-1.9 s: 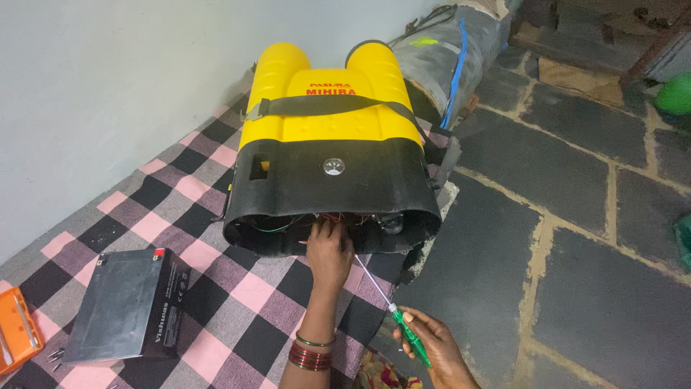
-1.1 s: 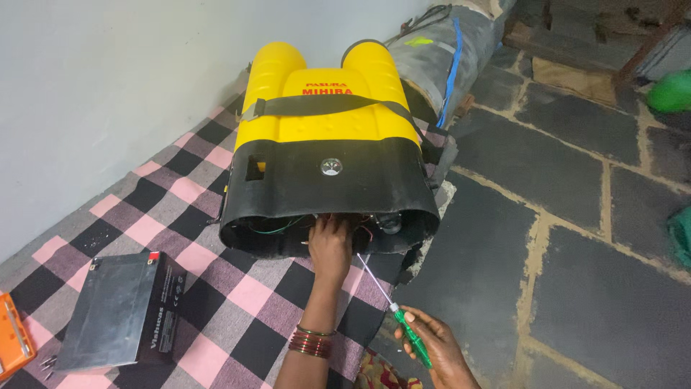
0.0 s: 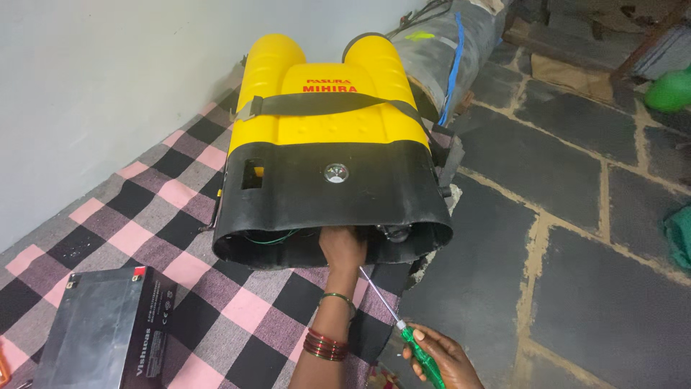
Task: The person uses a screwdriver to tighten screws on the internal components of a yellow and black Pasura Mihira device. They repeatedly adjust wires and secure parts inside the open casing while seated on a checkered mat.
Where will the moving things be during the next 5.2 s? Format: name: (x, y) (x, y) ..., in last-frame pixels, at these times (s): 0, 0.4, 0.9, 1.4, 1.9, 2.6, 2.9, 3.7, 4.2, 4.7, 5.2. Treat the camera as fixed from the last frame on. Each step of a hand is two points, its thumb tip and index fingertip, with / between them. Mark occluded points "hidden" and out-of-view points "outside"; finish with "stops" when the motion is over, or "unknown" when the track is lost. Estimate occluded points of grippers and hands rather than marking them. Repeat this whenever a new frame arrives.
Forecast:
green-handled screwdriver: (401, 325) (400, 325) (401, 324) (401, 324) (401, 324) (403, 324) (402, 324) (404, 324) (384, 340) (377, 334) (366, 349)
red wire: hidden hidden (327, 229) (328, 229) (327, 230) hidden hidden (348, 240) stops
left hand: (363, 235)/(354, 222) (359, 233)/(355, 219) (369, 230)/(359, 228) (367, 226)/(361, 227) (369, 227)/(362, 227) (365, 225)/(352, 222) (366, 226)/(355, 221) (375, 286)/(370, 283) (298, 335)/(293, 331) outside outside
right hand: (419, 332)/(407, 327) (418, 333)/(406, 327) (418, 328)/(409, 328) (419, 330)/(409, 326) (418, 331)/(407, 327) (421, 332)/(409, 327) (420, 328)/(412, 327) (420, 338)/(407, 329) (399, 353)/(390, 340) (390, 344)/(385, 331) (376, 362)/(373, 343)

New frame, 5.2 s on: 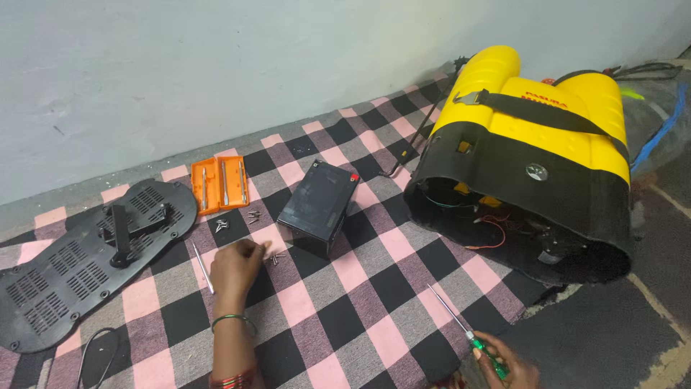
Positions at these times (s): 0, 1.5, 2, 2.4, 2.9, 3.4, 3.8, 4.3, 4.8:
green-handled screwdriver: (471, 336) (462, 341) (471, 341) (518, 330) (519, 334) (529, 331) (528, 330) (526, 330) (520, 334)
small metal screw: hidden (243, 246) (278, 215) (390, 242) (496, 267) (498, 260) (499, 260) (499, 261) (500, 265)
left hand: (266, 242)/(254, 250) (249, 242)/(245, 238) (286, 231)/(286, 221) (462, 261)/(463, 252) (506, 270)/(510, 261) (496, 262)/(500, 254) stops
right hand: (477, 351)/(479, 335) (473, 359)/(473, 341) (484, 362)/(482, 341) (522, 350)/(522, 333) (527, 353)/(524, 339) (531, 351)/(532, 332) (532, 349)/(533, 332) (531, 349)/(528, 331) (530, 350)/(521, 335)

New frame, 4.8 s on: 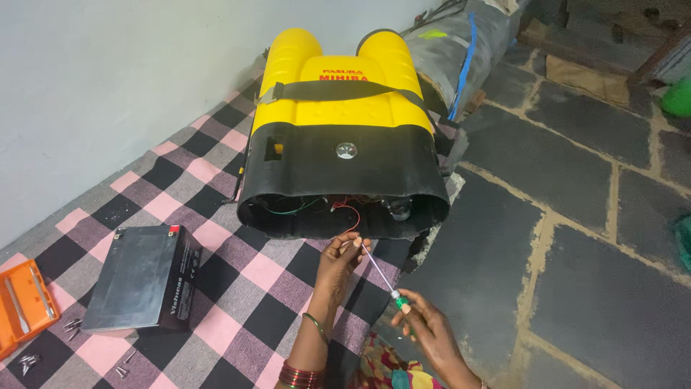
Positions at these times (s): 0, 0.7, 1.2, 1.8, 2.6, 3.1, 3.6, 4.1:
green-handled screwdriver: (395, 295) (405, 287) (421, 277) (423, 273) (424, 271) (423, 271) (419, 269) (418, 268)
small metal screw: (360, 240) (389, 218) (413, 210) stops
left hand: (357, 241)/(357, 233) (388, 224)/(395, 223) (413, 215)/(418, 216) (408, 212)/(414, 214) (408, 210)/(414, 212) stops
right hand: (405, 307)/(398, 293) (412, 299)/(405, 284) (427, 286)/(420, 275) (428, 279)/(419, 270) (430, 279)/(420, 268) (429, 278)/(420, 267) (417, 285)/(421, 266) (423, 282)/(418, 272)

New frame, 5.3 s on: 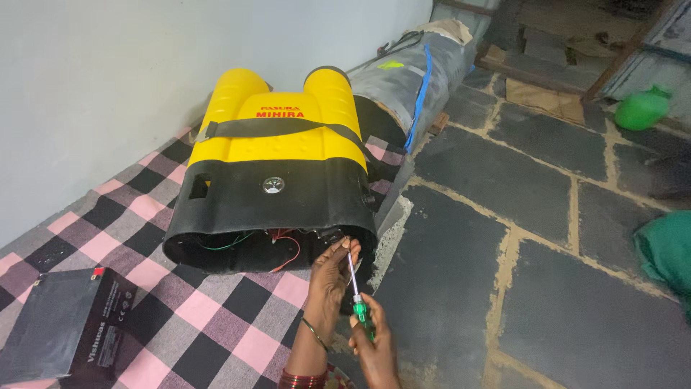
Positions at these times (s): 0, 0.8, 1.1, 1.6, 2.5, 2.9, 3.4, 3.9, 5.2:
right hand: (351, 320)/(362, 298) (364, 312)/(360, 303) (359, 317)/(363, 302) (363, 312)/(356, 305) (361, 309)/(355, 313) (361, 312)/(363, 306) (355, 319)/(362, 300) (369, 311)/(356, 306) (354, 320)/(364, 305)

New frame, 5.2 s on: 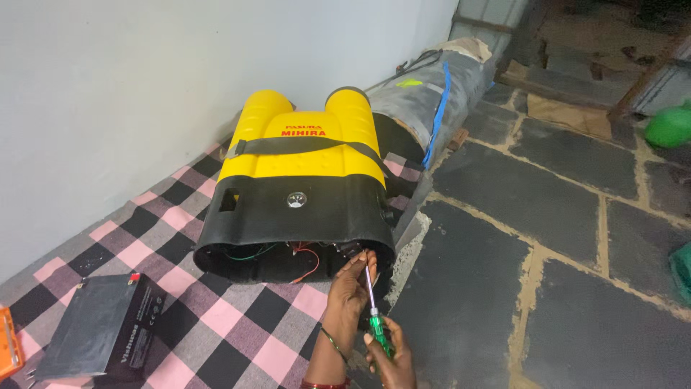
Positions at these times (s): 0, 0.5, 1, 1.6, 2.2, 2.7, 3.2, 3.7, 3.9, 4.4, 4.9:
left hand: (364, 255)/(366, 250) (364, 255)/(369, 250) (364, 255)/(368, 252) (363, 256)/(365, 250) (362, 257)/(367, 249) (365, 261)/(367, 252) (365, 263)/(369, 253) (364, 263)/(365, 253) (365, 264)/(367, 253) (367, 262)/(369, 255) (372, 283)/(383, 276)
right hand: (369, 334)/(379, 319) (388, 326)/(376, 322) (379, 330)/(387, 313) (390, 325)/(379, 323) (388, 323)/(383, 320) (374, 332)/(384, 315) (393, 327)/(379, 318) (380, 330)/(385, 317) (390, 327)/(383, 325) (380, 329)/(389, 313) (394, 324)/(383, 318)

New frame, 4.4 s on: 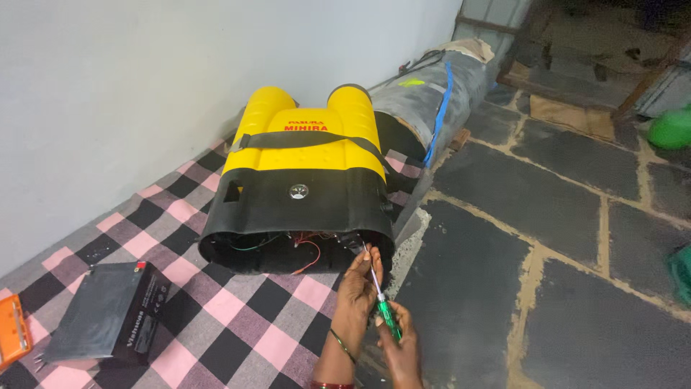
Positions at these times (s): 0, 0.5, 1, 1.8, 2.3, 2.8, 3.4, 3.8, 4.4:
left hand: (367, 255)/(370, 248) (372, 274)/(383, 268) (375, 272)/(381, 268) (377, 276)/(383, 274) (362, 245)/(340, 233) (354, 245)/(340, 235) (356, 246)/(341, 237) (355, 246)/(340, 235) (360, 248)/(335, 228)
right hand: (379, 318)/(388, 304) (393, 315)/(383, 309) (379, 319)/(377, 316) (381, 314)/(389, 301) (382, 312)/(391, 302) (385, 317)/(380, 314) (376, 319)/(393, 293) (390, 312)/(376, 303) (388, 307)/(381, 311)

